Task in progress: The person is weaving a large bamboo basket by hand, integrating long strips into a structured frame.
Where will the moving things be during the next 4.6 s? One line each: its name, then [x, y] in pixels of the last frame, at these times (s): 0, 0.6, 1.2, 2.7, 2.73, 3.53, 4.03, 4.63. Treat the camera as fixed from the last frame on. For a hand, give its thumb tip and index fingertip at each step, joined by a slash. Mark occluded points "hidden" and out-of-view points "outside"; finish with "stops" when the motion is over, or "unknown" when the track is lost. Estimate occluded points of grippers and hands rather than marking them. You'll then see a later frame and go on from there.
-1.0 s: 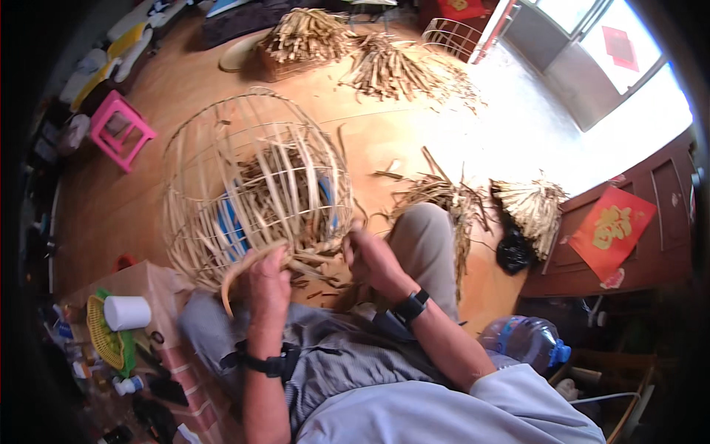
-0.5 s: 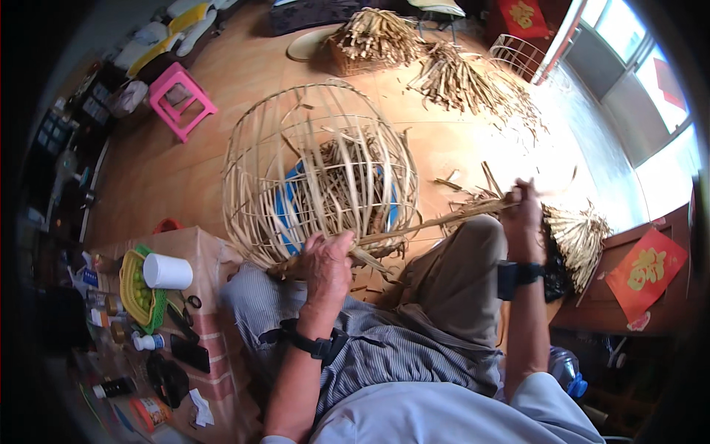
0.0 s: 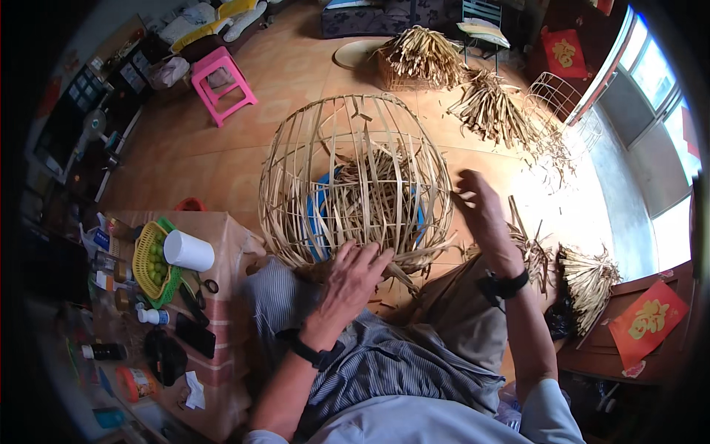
large partly woven basket frame: [356, 189] [347, 190] [380, 165] [512, 246] [511, 248] [523, 266] [528, 264] [536, 278]
left hand: [376, 270]/[384, 250] [317, 276]/[336, 286] [346, 269]/[369, 280] [253, 256]/[255, 253] [253, 257]/[254, 254] [263, 260]/[266, 256] stops
right hand: [452, 195]/[462, 173] [385, 169]/[394, 170] [434, 143]/[445, 148] [497, 330]/[495, 321] [498, 333]/[495, 324] [552, 350]/[555, 349] [498, 349]/[504, 339] [524, 362]/[518, 356]

